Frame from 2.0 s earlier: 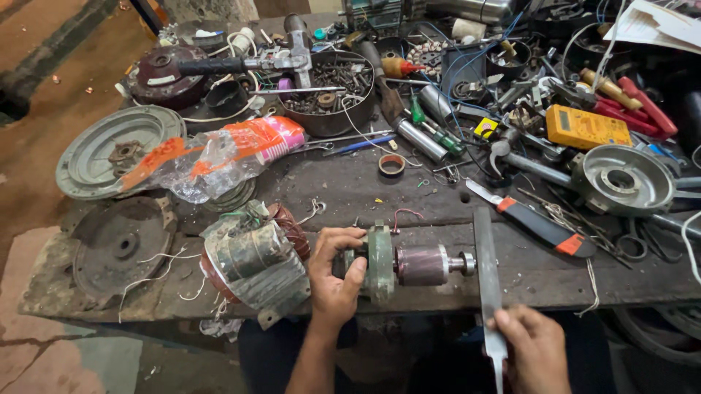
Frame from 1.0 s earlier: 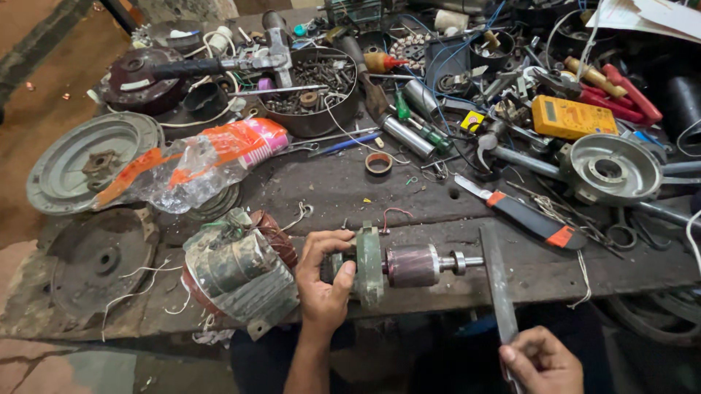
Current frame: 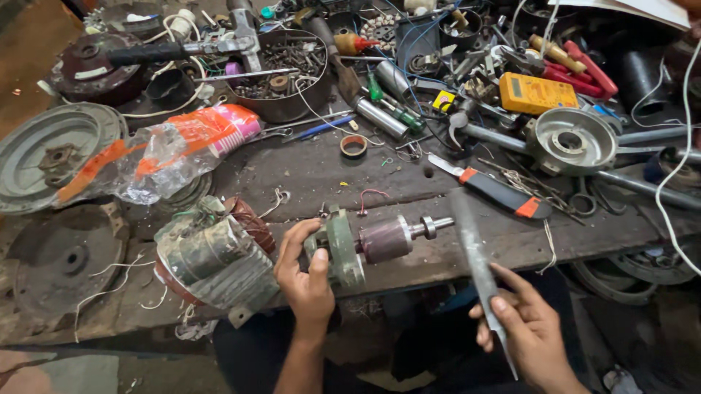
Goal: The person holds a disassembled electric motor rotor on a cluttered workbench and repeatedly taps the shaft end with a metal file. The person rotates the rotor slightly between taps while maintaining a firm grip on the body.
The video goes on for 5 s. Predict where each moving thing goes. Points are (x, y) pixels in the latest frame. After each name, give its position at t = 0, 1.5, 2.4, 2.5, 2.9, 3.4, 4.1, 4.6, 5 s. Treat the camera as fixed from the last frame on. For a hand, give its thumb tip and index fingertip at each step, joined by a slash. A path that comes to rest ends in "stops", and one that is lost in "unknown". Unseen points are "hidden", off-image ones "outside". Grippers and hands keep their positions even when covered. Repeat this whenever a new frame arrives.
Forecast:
flat metal file: (480, 271) (448, 234) (461, 259) (461, 243) (472, 262) (464, 265) (453, 245) (462, 268) (452, 273)
left hand: (324, 249)/(317, 225) (330, 249)/(322, 226) (339, 252)/(328, 226) (341, 249)/(330, 225) (324, 252)/(318, 227) (329, 251)/(322, 225) (335, 248)/(327, 223) (333, 248)/(325, 225) (326, 251)/(319, 228)
right hand: (497, 302)/(493, 267) (457, 261)/(460, 222) (465, 278)/(472, 244) (464, 260)/(467, 223) (467, 287)/(476, 238) (460, 297)/(472, 250) (451, 269)/(459, 224) (454, 292)/(467, 244) (442, 299)/(458, 236)

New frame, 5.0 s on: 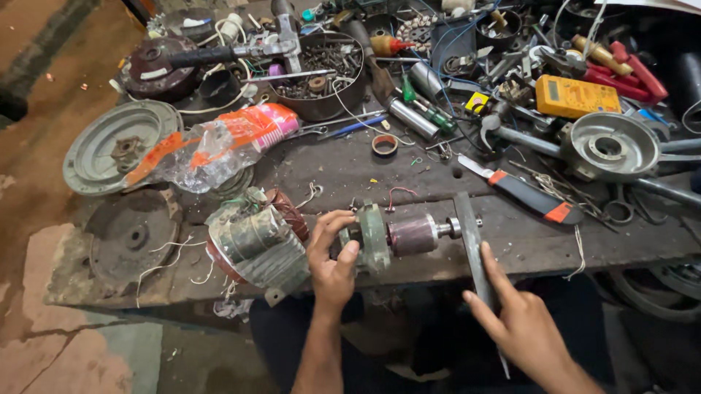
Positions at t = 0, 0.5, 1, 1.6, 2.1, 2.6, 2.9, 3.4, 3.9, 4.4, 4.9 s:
motor rotor with green end cover: (398, 235) (399, 238) (397, 235) (398, 236) (400, 236) (399, 239) (396, 237) (395, 238) (396, 239) (394, 237) (382, 239)
flat metal file: (479, 274) (482, 266) (479, 250) (480, 246) (477, 239) (483, 255) (486, 266) (515, 250) (468, 224) (467, 225) (515, 295)
left hand: (356, 244)/(351, 222) (356, 247)/(352, 223) (356, 246)/(351, 223) (357, 245)/(353, 220) (359, 244)/(353, 221) (358, 247)/(354, 223) (354, 244)/(349, 220) (354, 250)/(350, 225) (354, 251)/(350, 227) (353, 248)/(349, 225) (335, 243)/(329, 218)
right hand: (467, 298)/(487, 238) (480, 293)/(494, 244) (475, 279)/(488, 229) (480, 275)/(490, 230) (475, 265)/(484, 222) (482, 287)/(494, 240) (484, 297)/(496, 245) (520, 281)/(534, 241) (480, 263)/(489, 225) (466, 259)/(477, 218) (508, 326)/(526, 286)

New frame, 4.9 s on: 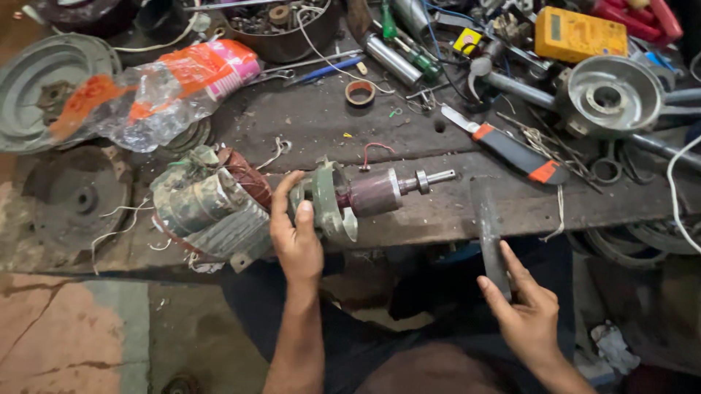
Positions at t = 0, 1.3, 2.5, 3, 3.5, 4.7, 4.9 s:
motor rotor with green end cover: (357, 197) (363, 197) (343, 206) (341, 206) (341, 204) (349, 198) (348, 199)
flat metal file: (493, 254) (433, 189) stops
left hand: (306, 202)/(300, 174) (312, 196)/(304, 170) (367, 265)/(355, 247) (499, 323)/(508, 306) (503, 318)/(517, 304) (633, 298)/(661, 269) (632, 300)/(658, 269)
right hand: (484, 280)/(505, 242) (457, 192)/(464, 190) (432, 220)/(448, 214) (426, 213)/(440, 211) (423, 213)/(443, 210) (428, 208)/(448, 208) (427, 209)/(447, 208)

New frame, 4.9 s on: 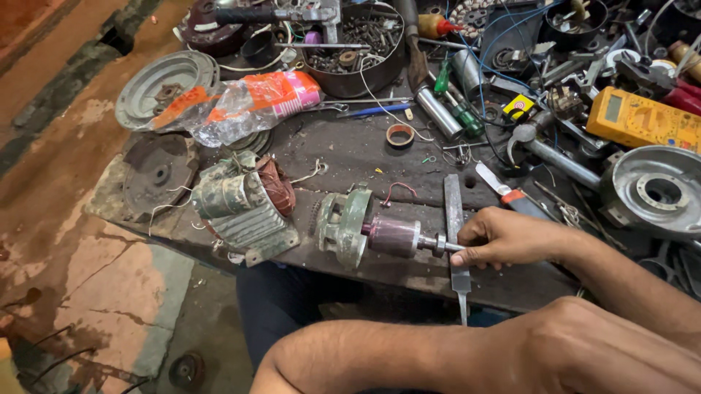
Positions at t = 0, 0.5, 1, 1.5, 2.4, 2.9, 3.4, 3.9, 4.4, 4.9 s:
left hand: outside outside/(663, 390) outside/(641, 389) outside/(636, 385) outside/(588, 378) outside/(595, 374) outside/(621, 376) outside/(615, 373) outside/(584, 371) outside/(576, 370)

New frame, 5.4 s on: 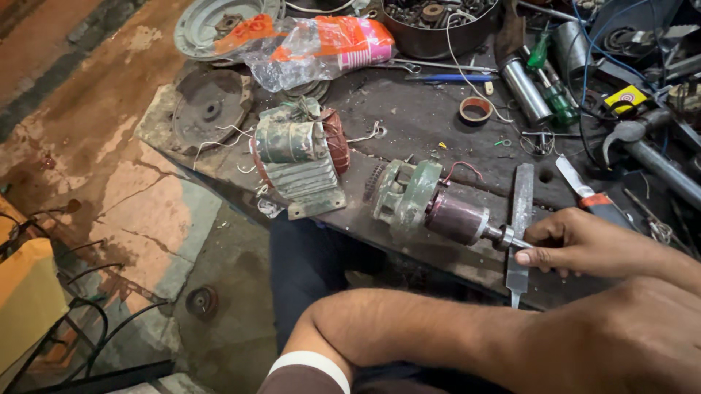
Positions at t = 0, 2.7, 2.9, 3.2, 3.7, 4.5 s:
motor rotor with green end cover: (439, 210) (425, 215) (426, 213) (428, 215) (441, 219) (445, 228)
right hand: (516, 261)/(538, 270) (509, 259)/(526, 272) (509, 258)/(524, 271) (511, 265)/(524, 271) (516, 267)/(534, 276) (531, 275)/(541, 265)

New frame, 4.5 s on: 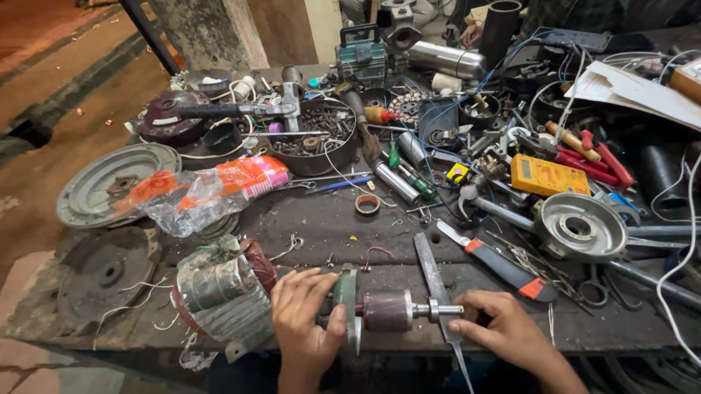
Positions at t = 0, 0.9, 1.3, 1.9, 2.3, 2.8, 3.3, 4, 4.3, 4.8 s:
flat metal file: (441, 302) (441, 302) (446, 304) (506, 311) (486, 310) (463, 294) (463, 340) (454, 327) (458, 388) (456, 383)
left hand: (344, 307)/(333, 278) (346, 304)/(335, 276) (341, 309)/(333, 280) (323, 303)/(322, 278) (324, 302)/(323, 276) (343, 300)/(336, 282) (345, 304)/(334, 284) (342, 313)/(334, 292) stops
right hand: (453, 324)/(456, 311) (456, 334)/(477, 339) (457, 367)/(480, 387) outside outside (470, 369)/(464, 349) outside (468, 375)/outside outside outside

